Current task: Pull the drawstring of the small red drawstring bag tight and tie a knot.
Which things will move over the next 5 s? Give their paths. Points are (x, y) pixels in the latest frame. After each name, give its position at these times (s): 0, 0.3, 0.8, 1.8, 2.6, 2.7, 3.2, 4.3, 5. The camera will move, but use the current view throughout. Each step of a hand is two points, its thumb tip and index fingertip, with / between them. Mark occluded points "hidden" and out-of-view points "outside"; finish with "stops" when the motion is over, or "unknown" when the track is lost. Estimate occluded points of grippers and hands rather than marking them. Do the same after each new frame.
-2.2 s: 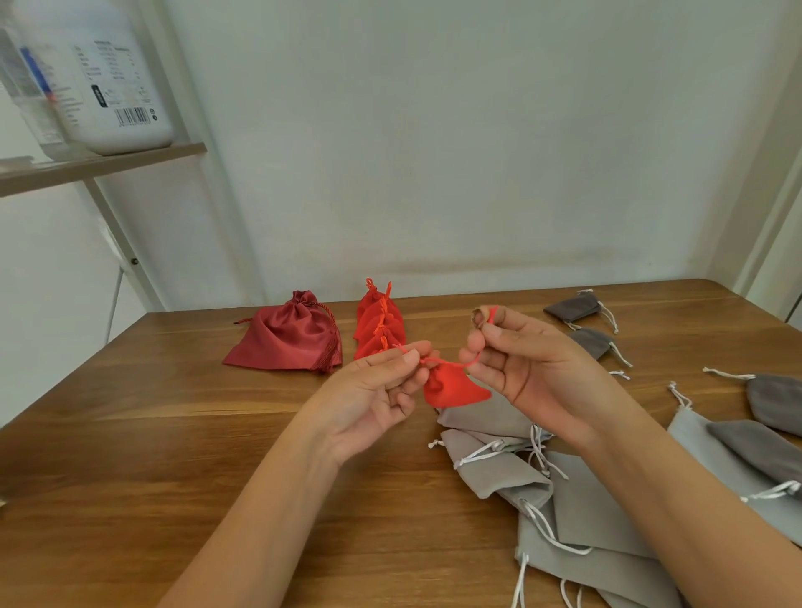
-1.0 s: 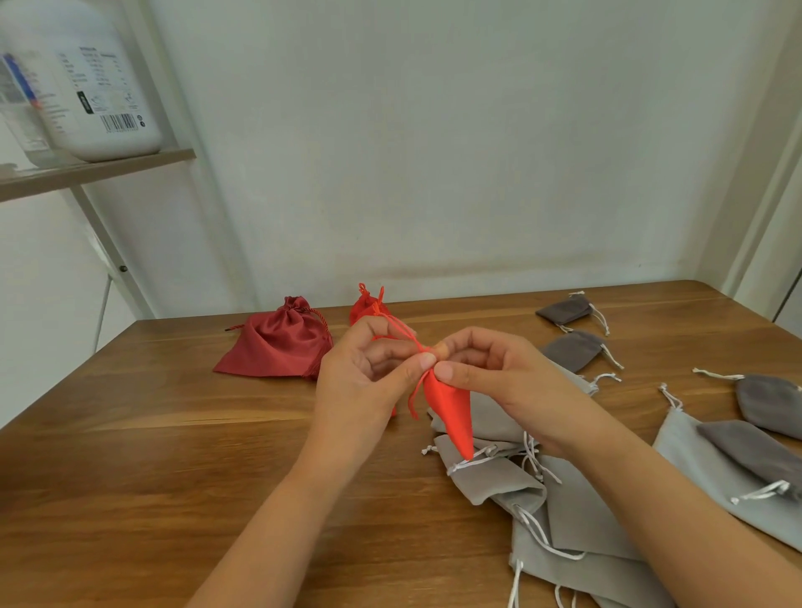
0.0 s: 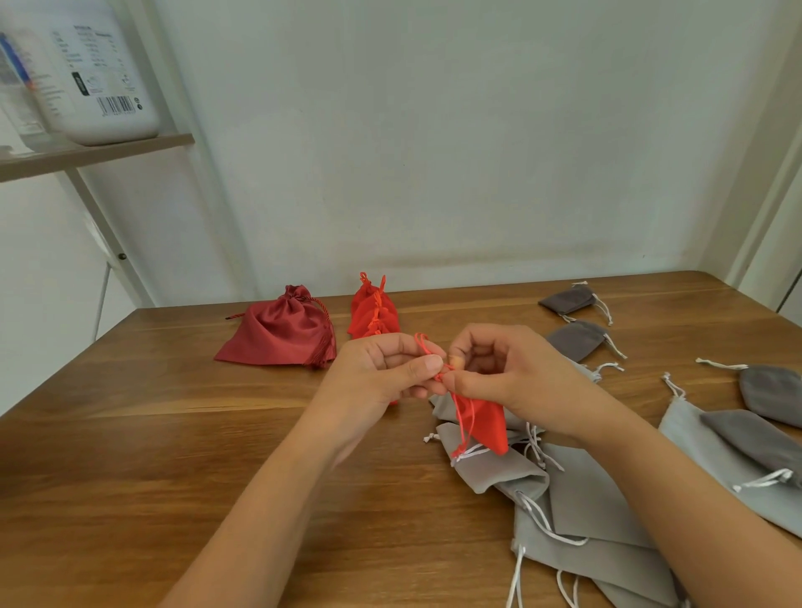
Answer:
small red drawstring bag: (482, 417) (484, 418) (478, 414) (459, 381) (491, 373) (487, 383) (485, 369) (448, 399) (458, 429)
left hand: (442, 364)/(448, 359) (445, 383)/(449, 360) (442, 370)/(442, 359) (442, 353)/(440, 342) (467, 375)/(474, 364) (470, 374)/(480, 364) (480, 388)/(486, 384) (433, 343)/(437, 374) (437, 365)/(462, 377)
right hand: (442, 380)/(453, 376) (448, 378)/(451, 373) (440, 367)/(444, 364) (478, 341)/(492, 323) (488, 325)/(478, 322) (478, 334)/(473, 331) (485, 328)/(487, 326) (439, 347)/(427, 343) (440, 347)/(432, 355)

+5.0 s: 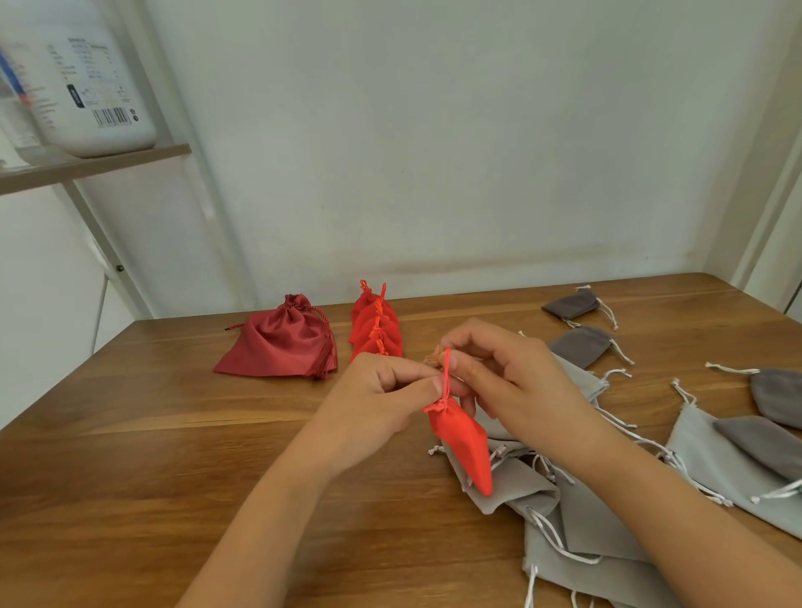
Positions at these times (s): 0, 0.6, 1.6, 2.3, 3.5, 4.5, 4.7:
small red drawstring bag: (464, 443) (452, 419) (441, 367) (456, 366) (492, 356) (473, 391) (492, 409)
left hand: (440, 376)/(467, 388) (458, 384)/(455, 396) (430, 369)/(440, 366) (453, 385)/(445, 375) (455, 365)/(460, 350) (448, 381)/(451, 378) (446, 373)/(447, 366)
right hand: (444, 357)/(435, 366) (443, 356)/(436, 366) (454, 351)/(445, 348) (446, 389)/(440, 356) (455, 368)/(454, 367) (454, 334)/(467, 381) (455, 360)/(467, 348)

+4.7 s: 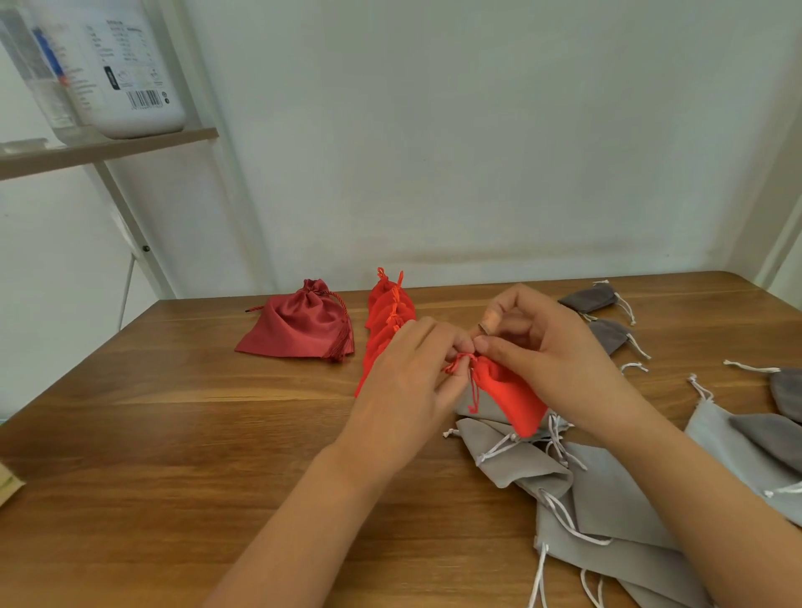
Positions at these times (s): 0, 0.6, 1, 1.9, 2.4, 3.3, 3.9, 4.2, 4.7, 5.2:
small red drawstring bag: (509, 394) (512, 403) (492, 423) (507, 403) (492, 382) (487, 381) (521, 378) (532, 380) (527, 369) (393, 396)
left hand: (464, 357)/(466, 351) (467, 350)/(471, 341) (467, 348)/(467, 335) (464, 350)/(459, 360) (460, 342)/(456, 349) (454, 334)/(460, 345) (466, 340)/(469, 359) (486, 358)/(482, 374) (466, 338)/(473, 357) (383, 380)/(390, 367)
right hand: (473, 344)/(486, 333) (478, 344)/(494, 332) (480, 364)/(513, 338) (482, 351)/(466, 345) (481, 339)/(476, 334) (483, 338)/(466, 308) (490, 319)/(481, 313) (503, 327)/(496, 329) (501, 317)/(507, 320) (476, 357)/(474, 346)

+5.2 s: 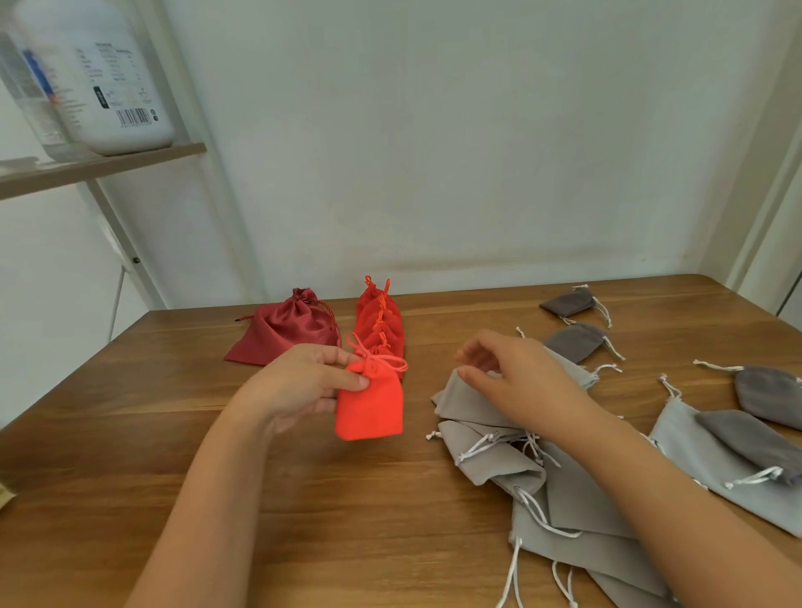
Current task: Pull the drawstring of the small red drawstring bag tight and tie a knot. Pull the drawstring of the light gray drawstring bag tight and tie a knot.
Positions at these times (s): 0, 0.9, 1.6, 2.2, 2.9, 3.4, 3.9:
small red drawstring bag: (370, 401) (368, 415) (403, 401) stops
light gray drawstring bag: (474, 400) (482, 399) (560, 385) (535, 373) (496, 353) (501, 342) (472, 327)
left hand: (367, 386)/(374, 374) (369, 366)/(356, 349) (524, 435)/(519, 411) (508, 396)/(503, 397) (453, 333)/(458, 295) (450, 323)/(463, 322) (411, 321)/(424, 326)
right hand: (456, 362)/(454, 352) (479, 388)/(476, 352) (574, 355)/(555, 336) (546, 347)/(536, 330) (483, 330)/(475, 339) (494, 314)/(487, 328) (505, 315)/(484, 301)

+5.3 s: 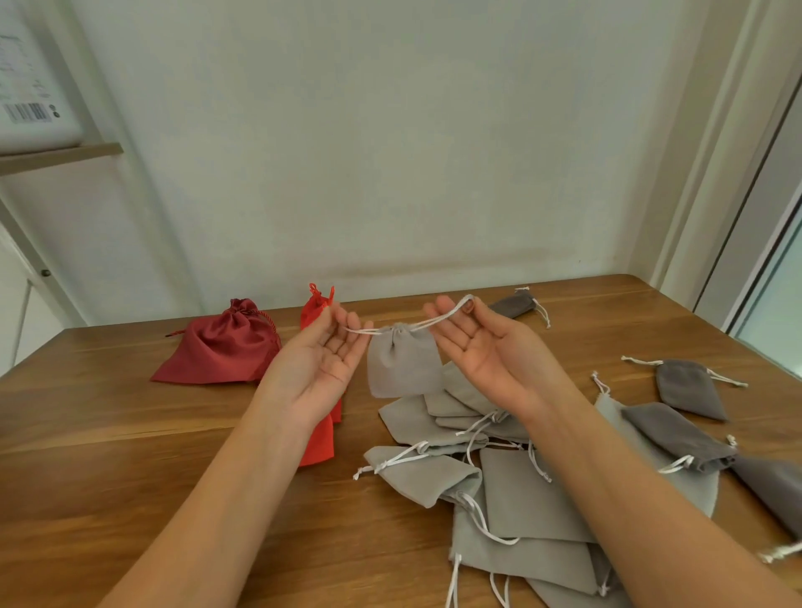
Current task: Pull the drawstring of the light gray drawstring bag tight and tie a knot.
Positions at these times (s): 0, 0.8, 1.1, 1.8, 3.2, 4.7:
light gray drawstring bag: (405, 362) (428, 414) (427, 409) (422, 382) (404, 399) (407, 411)
left hand: (343, 313)/(352, 304) (412, 346)/(427, 360) (430, 343)/(431, 364) (391, 323)/(409, 324) (397, 333)/(403, 325) (398, 351)/(404, 356)
right hand: (462, 300)/(453, 303) (408, 332)/(398, 309) (405, 331)/(402, 307) (400, 346)/(407, 317) (407, 330)/(389, 338) (405, 337)/(388, 315)

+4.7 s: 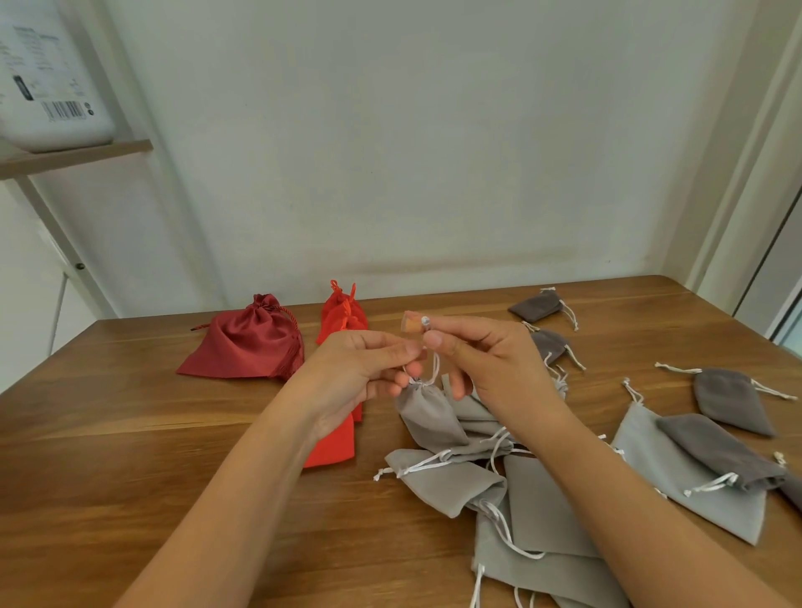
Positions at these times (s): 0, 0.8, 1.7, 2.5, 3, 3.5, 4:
light gray drawstring bag: (431, 415) (432, 389) (428, 374) (436, 408) (452, 406) (444, 412) (464, 400)
left hand: (422, 353)/(428, 357) (416, 331)/(421, 354) (419, 358)/(421, 348) (421, 368)/(420, 362) (437, 346)/(440, 347) (441, 358)/(442, 351) (442, 352)/(437, 360)
right hand: (430, 339)/(413, 316) (414, 352)/(401, 320) (421, 361)/(415, 340) (425, 352)/(428, 371) (448, 354)/(462, 339) (448, 361)/(477, 339) (465, 349)/(461, 336)

